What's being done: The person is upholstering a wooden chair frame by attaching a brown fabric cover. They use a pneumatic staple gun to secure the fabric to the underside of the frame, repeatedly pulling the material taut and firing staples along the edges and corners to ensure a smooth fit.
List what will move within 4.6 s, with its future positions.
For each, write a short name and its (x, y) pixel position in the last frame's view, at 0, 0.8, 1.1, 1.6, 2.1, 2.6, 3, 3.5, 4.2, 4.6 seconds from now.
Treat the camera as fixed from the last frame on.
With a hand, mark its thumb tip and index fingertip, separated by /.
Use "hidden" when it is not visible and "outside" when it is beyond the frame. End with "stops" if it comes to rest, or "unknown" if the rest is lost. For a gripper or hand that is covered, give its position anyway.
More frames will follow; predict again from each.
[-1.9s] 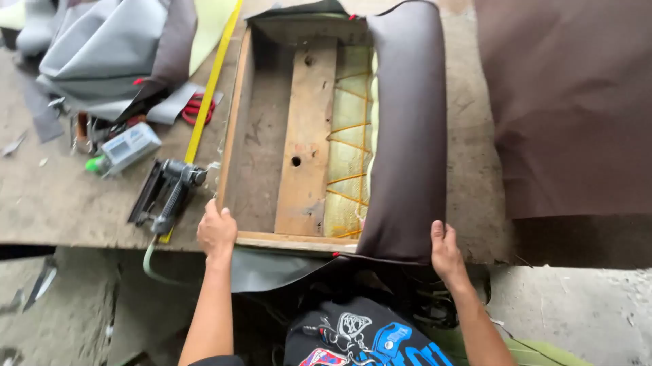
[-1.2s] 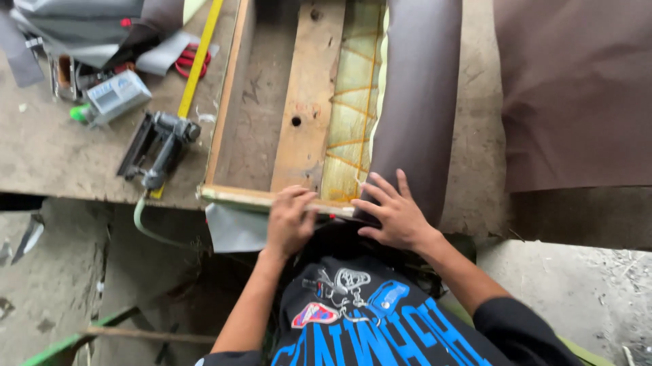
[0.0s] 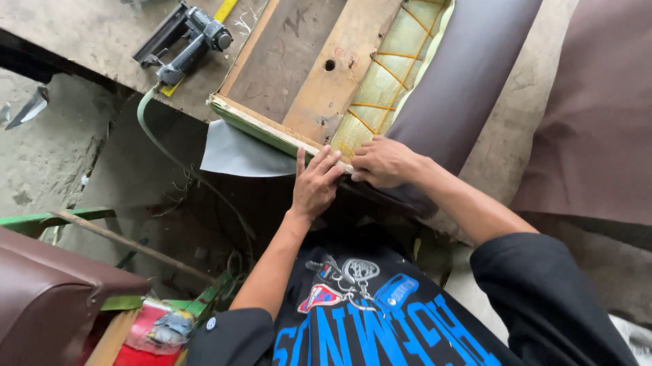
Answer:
brown fabric cover: (467, 86) (465, 82) (470, 80) (468, 84) (473, 83) (475, 73) (476, 79) (474, 82) (481, 72) (489, 65)
left hand: (339, 176)/(343, 171) (355, 173)/(348, 167) (355, 166)/(347, 162) (357, 162)/(342, 158) (358, 157)/(343, 157) (354, 155)/(345, 160) (353, 150)/(341, 154) (397, 204)/(387, 187) (398, 198)/(376, 176) (385, 200)/(373, 159)
right hand: (354, 178)/(362, 170) (359, 180)/(363, 170) (364, 166)/(366, 164) (357, 189)/(371, 158) (354, 169)/(374, 164) (356, 167)/(363, 161) (355, 175)/(371, 162) (352, 169)/(369, 162) (383, 177)/(388, 153) (394, 184)/(384, 151)

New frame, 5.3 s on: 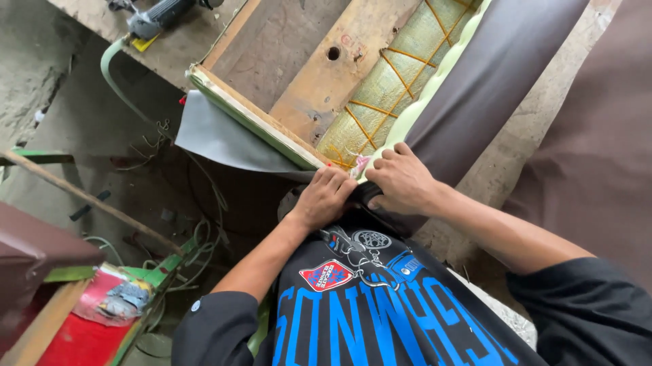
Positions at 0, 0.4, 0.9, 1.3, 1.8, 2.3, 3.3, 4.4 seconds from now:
brown fabric cover: (491, 97) (488, 92) (493, 100) (492, 97) (485, 105) (492, 97) (496, 79) (482, 109)
pneumatic staple gun: (163, 14) (163, 14) (163, 14) (163, 14) (163, 14) (163, 14) (163, 14) (316, 218)
left hand: (360, 199)/(354, 182) (366, 201)/(360, 187) (366, 200)/(360, 191) (362, 194)/(357, 187) (351, 179)/(345, 173) (353, 171)/(336, 170) (200, 42)/(174, 6) (317, 253)/(308, 259)
right hand: (372, 207)/(374, 181) (380, 212)/(379, 192) (364, 202)/(380, 187) (363, 193)/(379, 182) (356, 190)/(368, 175) (349, 184)/(372, 177) (347, 187)/(364, 183) (340, 180)/(360, 179)

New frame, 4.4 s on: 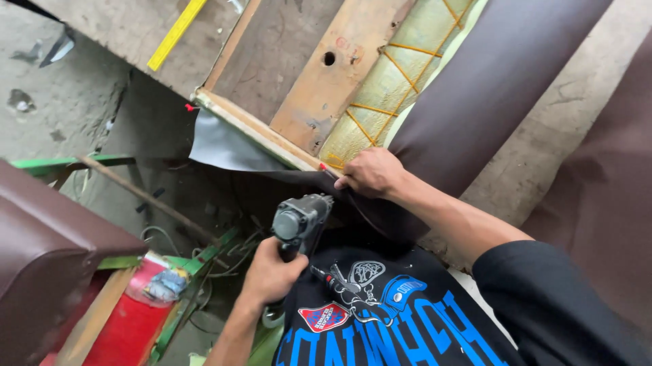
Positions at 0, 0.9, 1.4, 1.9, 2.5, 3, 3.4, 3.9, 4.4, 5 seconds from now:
wooden chair frame: (365, 56) (365, 56) (365, 56) (365, 56) (365, 56) (372, 52) (389, 69) (390, 103) (384, 106) (376, 138)
brown fabric cover: (489, 102) (492, 103) (500, 100) (488, 75) (453, 122) (449, 125) (502, 106) (518, 93) (511, 98) (454, 46)
pneumatic staple gun: (301, 224) (322, 220) (304, 223) (128, 181) (146, 10) (157, 3) stops
left hand: (300, 258)/(290, 264) (316, 256)/(316, 259) (305, 255)/(309, 246) (154, 197)/(129, 170) (165, 49)/(149, 5) (260, 52)/(249, 42) (261, 111)/(256, 105) outside outside (213, 90)/(202, 71)
right hand: (334, 183)/(357, 181) (333, 181)/(355, 180) (332, 180)/(355, 177) (328, 191)/(334, 169) (370, 233)/(374, 251) (354, 193)/(357, 217) (417, 220)/(393, 246) (401, 203)/(441, 248) (413, 231)/(450, 247) (495, 200)/(547, 186)

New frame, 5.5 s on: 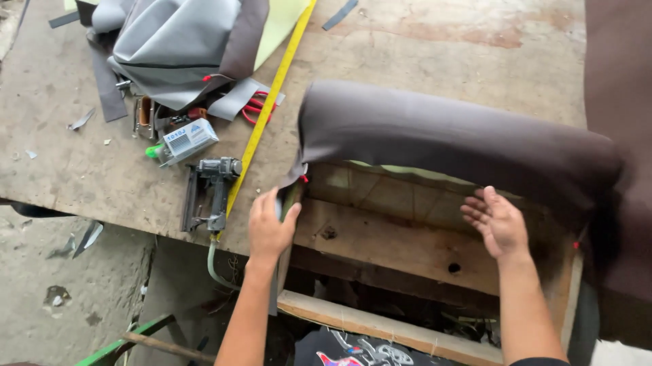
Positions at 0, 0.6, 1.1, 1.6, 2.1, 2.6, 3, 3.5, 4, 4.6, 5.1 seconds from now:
brown fabric cover: (453, 144) (453, 137) (444, 144) (449, 145) (441, 149) (439, 150) (440, 150) (442, 147) (444, 144) (451, 140) (448, 146)
pneumatic staple gun: (211, 193) (211, 193) (211, 193) (211, 193) (211, 193) (211, 193) (211, 193) (211, 193) (211, 193) (213, 189) (195, 188)
left hand: (298, 206)/(276, 188) (322, 184)/(320, 173) (415, 160)/(424, 180) (425, 166)/(424, 188) (411, 182)/(411, 202) (423, 180)/(426, 196) (415, 180)/(420, 192) (419, 179)/(419, 194) (418, 180)/(416, 192) (238, 191)/(223, 187) (216, 194)/(189, 191)
right hand: (488, 187)/(478, 192) (472, 163)/(463, 180) (464, 162)/(452, 174) (457, 159)/(440, 180) (439, 185)/(433, 205) (429, 181)/(424, 197) (429, 179)/(426, 189) (452, 174)/(481, 140) (441, 180)/(445, 111) (439, 177)/(446, 112) (435, 178)/(447, 111)

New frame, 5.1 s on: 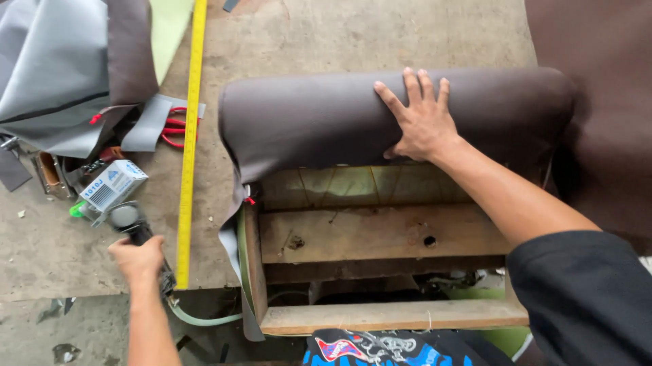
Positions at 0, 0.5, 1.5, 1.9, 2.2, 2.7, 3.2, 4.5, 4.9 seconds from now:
brown fabric cover: (392, 117) (397, 113) (401, 113) (398, 112) (391, 116) (383, 118) (378, 117) (381, 114) (395, 119)
pneumatic staple gun: (138, 234) (321, 243) (379, 196) (371, 195) (372, 198) (391, 200) (431, 201) (434, 185) (393, 215)
left hand: (161, 236)/(129, 242) (347, 262)/(348, 270) (393, 214)/(400, 218) (386, 211)/(384, 195) (389, 213)/(385, 196) (409, 217)/(402, 199) (434, 223)/(440, 236) (437, 207)/(434, 212) (409, 238)/(419, 253)
right hand: (385, 159)/(378, 83) (383, 152)/(375, 79) (389, 157)/(391, 103) (453, 146)/(453, 160) (425, 149)/(430, 162) (418, 158)/(417, 173) (415, 162)/(414, 174) (416, 159)/(414, 172) (399, 161)/(401, 170)

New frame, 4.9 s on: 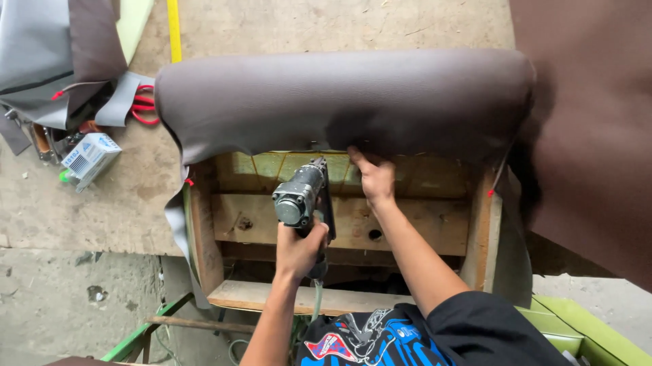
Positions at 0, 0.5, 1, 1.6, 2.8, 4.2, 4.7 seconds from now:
pneumatic staple gun: (304, 203) (322, 185) (326, 180) (282, 229) (207, 204) (226, 180) (243, 191)
left hand: (324, 228)/(327, 244) (331, 212)/(334, 227) (337, 208)/(338, 222) (290, 259)/(290, 266) (223, 232)/(221, 248) (238, 204)/(248, 190) (250, 218)/(252, 229)
right hand: (347, 147)/(351, 156) (346, 139)/(349, 152) (349, 136)/(351, 144) (320, 157)/(323, 166) (267, 145)/(267, 157) (283, 146)/(288, 155) (288, 154)/(293, 164)

